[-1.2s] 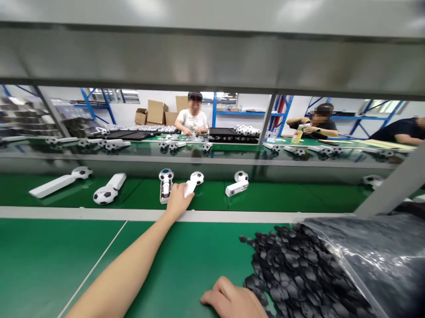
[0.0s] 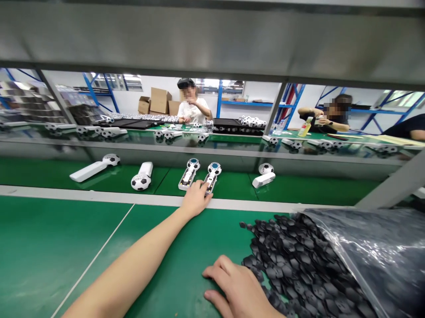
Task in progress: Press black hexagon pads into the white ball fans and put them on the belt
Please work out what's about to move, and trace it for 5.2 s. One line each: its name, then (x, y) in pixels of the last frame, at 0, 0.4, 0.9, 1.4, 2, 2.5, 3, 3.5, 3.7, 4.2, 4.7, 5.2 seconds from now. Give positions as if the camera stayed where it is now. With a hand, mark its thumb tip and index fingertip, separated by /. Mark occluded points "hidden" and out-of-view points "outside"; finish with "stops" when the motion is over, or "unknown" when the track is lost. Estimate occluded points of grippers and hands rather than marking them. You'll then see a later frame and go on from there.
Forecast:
white soccer-ball fan: (211, 178) (221, 178) (235, 179) (318, 184) stops
white soccer-ball fan: (142, 176) (142, 176) (142, 176) (178, 173) (171, 175) (187, 175) (201, 177) (216, 178) (221, 178) (235, 180) stops
white soccer-ball fan: (95, 168) (95, 168) (95, 168) (95, 168) (95, 168) (95, 168) (95, 168) (95, 168) (95, 168) (95, 168) (95, 168) (188, 172)
left hand: (211, 194)/(209, 184) (225, 197)/(220, 188) (237, 199)/(231, 189) (192, 187)/(185, 170) (178, 165)/(152, 153) (187, 188)/(178, 173) (199, 194)/(196, 182) (213, 196)/(208, 183) (214, 196)/(211, 183) (205, 189)/(197, 172) (167, 180)/(165, 184) (195, 183)/(192, 173)

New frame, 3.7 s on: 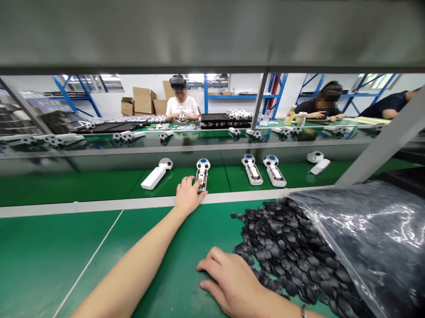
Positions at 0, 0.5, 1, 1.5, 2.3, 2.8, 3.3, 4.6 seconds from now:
white soccer-ball fan: (202, 174) (215, 174) stops
white soccer-ball fan: (157, 174) (157, 174) (157, 174) (172, 171) (182, 169) (194, 168) (204, 168) (246, 168)
left hand: (205, 192)/(202, 180) (196, 186)/(186, 171) (156, 182)/(155, 186) (186, 182)/(182, 172) (180, 183)/(178, 173) (190, 184)/(190, 176) (202, 186)/(201, 176) (231, 185)/(229, 174)

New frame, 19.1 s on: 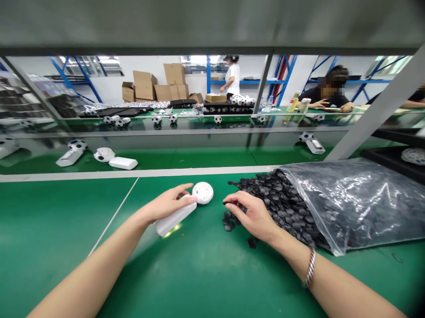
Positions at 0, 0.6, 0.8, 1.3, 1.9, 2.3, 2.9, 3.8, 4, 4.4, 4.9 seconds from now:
white soccer-ball fan: (186, 208) (187, 209) (192, 210) (192, 212) (193, 211) (189, 209) (191, 205) (191, 203) (190, 202) (195, 200) (200, 203)
black hexagon pad: (225, 203) (223, 207) (216, 212) (206, 218) (207, 215) (201, 218) (197, 216) (195, 216) (191, 215) (189, 213) hidden
black hexagon pad: hidden hidden hidden hidden hidden (228, 221) (219, 211) (208, 219) (205, 219) (199, 221) (195, 224)
black hexagon pad: hidden hidden hidden hidden hidden (215, 230) (215, 230) (215, 230) (215, 230) (219, 224) (215, 213)
left hand: (195, 201)/(194, 186) (190, 218)/(194, 195) (202, 222)/(204, 191) (210, 225)/(210, 195) (209, 221)/(210, 198) (193, 213)/(209, 199) (191, 214)/(210, 198) (210, 222)/(212, 201) (205, 224)/(209, 199) (202, 227)/(211, 199) (208, 230)/(214, 211)
right hand: (230, 204)/(225, 204) (225, 207)/(223, 208) (220, 214)/(218, 214) (210, 219)/(212, 218) (210, 216)/(217, 206) (228, 229)/(227, 223) (225, 213)/(216, 213) (211, 214)/(210, 202) (214, 220)/(221, 217) (218, 226)/(217, 224) (221, 215)/(215, 213)

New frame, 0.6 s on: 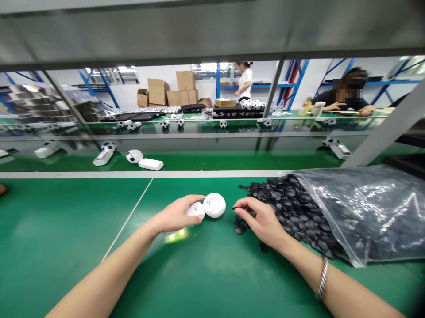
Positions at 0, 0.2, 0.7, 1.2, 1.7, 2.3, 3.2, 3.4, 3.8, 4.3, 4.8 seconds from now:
white soccer-ball fan: (199, 209) (204, 210) (205, 213) (205, 211) (201, 209) (203, 206) (203, 204) (203, 202) (207, 201) (212, 204) (213, 204)
black hexagon pad: (234, 208) (228, 214) (218, 219) (218, 216) (212, 219) (209, 216) (207, 217) (203, 215) (201, 213) hidden hidden
black hexagon pad: hidden hidden hidden hidden (239, 224) (231, 212) (220, 220) (216, 220) (211, 221) (207, 224) (208, 225)
black hexagon pad: hidden hidden hidden hidden (228, 230) (228, 230) (228, 230) (228, 230) (231, 226) (229, 214) (224, 222)
left hand: (202, 218)/(206, 196) (214, 222)/(215, 192) (221, 225)/(221, 197) (221, 222)/(222, 199) (204, 214)/(220, 201) (202, 214)/(222, 200) (222, 223)/(223, 203) (217, 224)/(220, 200) (214, 227)/(222, 201) (220, 230)/(226, 212) (221, 234)/(226, 213)
right hand: (237, 209)/(235, 210) (232, 216)/(230, 216) (221, 220)/(224, 219) (222, 218)/(228, 208) (239, 231)/(238, 225) (237, 214)/(228, 214) (223, 215)/(222, 204) (226, 222)/(232, 219) (229, 228)/(228, 225) (233, 217)/(227, 214) (227, 224)/(225, 224)

